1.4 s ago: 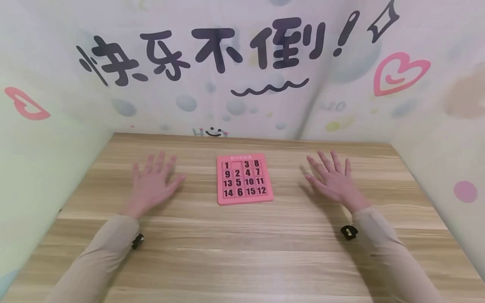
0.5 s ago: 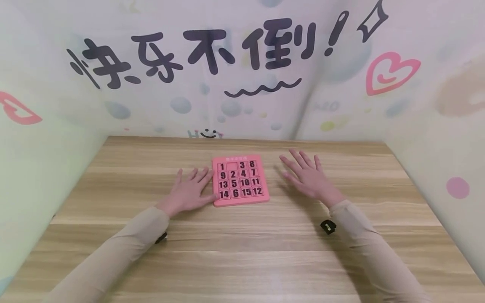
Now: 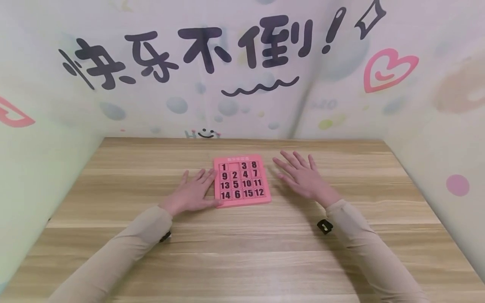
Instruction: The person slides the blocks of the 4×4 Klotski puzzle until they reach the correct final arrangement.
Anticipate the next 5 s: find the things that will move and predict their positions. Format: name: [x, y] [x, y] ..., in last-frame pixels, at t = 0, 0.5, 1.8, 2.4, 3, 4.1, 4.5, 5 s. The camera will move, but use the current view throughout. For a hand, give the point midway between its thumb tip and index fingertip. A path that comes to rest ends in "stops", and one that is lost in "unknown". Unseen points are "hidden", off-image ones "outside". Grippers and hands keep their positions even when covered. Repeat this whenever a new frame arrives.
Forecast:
pink sliding number puzzle board: [242, 180] hidden [255, 183] hidden hidden [256, 182] stops
pink number 3 tile: [244, 166] [244, 166] [257, 168] [253, 168] [248, 167] stops
pink number 4 tile: [246, 174] [246, 174] [246, 174] [246, 174] [246, 174] [246, 174] [246, 174] [260, 174]
right hand: [276, 166] [270, 167] [261, 177] unknown

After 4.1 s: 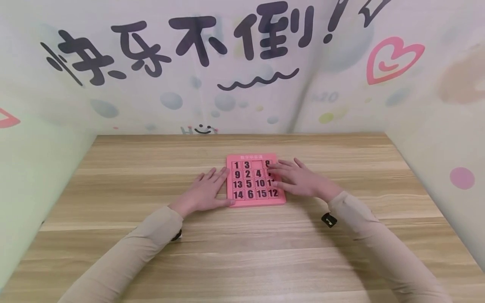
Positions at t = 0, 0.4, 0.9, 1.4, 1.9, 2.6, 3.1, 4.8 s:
pink number 4 tile: [258, 173] [258, 173] [259, 172] [257, 164] stops

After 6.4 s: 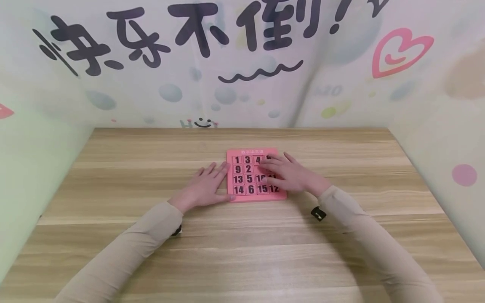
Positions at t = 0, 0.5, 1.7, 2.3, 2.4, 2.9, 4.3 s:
pink number 4 tile: [258, 161] [259, 168] hidden [260, 168] [260, 168] [252, 169] [249, 169]
pink number 2 tile: [249, 169] [249, 169] [248, 160] stops
right hand: [260, 171] [259, 172] [248, 168] [264, 170] [265, 172] [259, 176] unknown

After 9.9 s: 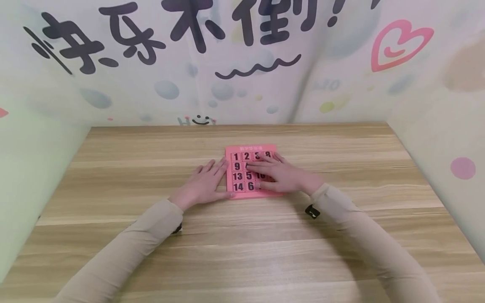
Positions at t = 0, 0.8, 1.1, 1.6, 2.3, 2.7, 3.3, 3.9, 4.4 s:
pink number 3 tile: [257, 156] [257, 156] [257, 156] [257, 156] [257, 156] [247, 156] stops
pink number 4 tile: [248, 166] [248, 166] [258, 165] [258, 165] [258, 165] [258, 165] [259, 164] [258, 164] [256, 155]
right hand: [252, 175] [247, 174] [256, 173] [256, 171] [256, 164] [251, 165] [259, 168] [256, 166] [269, 169]

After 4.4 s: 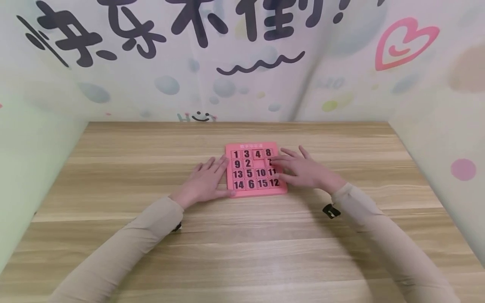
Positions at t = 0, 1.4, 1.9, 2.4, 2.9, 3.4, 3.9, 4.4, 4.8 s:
pink number 3 tile: [246, 154] [246, 154] [246, 154] [246, 154] [246, 154] [253, 154] [258, 153] stops
pink number 4 tile: [258, 154] [258, 154] [258, 154] [259, 154] [268, 152] stops
pink number 7 tile: [270, 162] [262, 163] stops
pink number 8 tile: [268, 152] [268, 152] [269, 155] hidden hidden hidden hidden hidden [270, 162]
right hand: [270, 168] [267, 171] [268, 164] [257, 163] [258, 164] [252, 162] [249, 169] [251, 161] [266, 161]

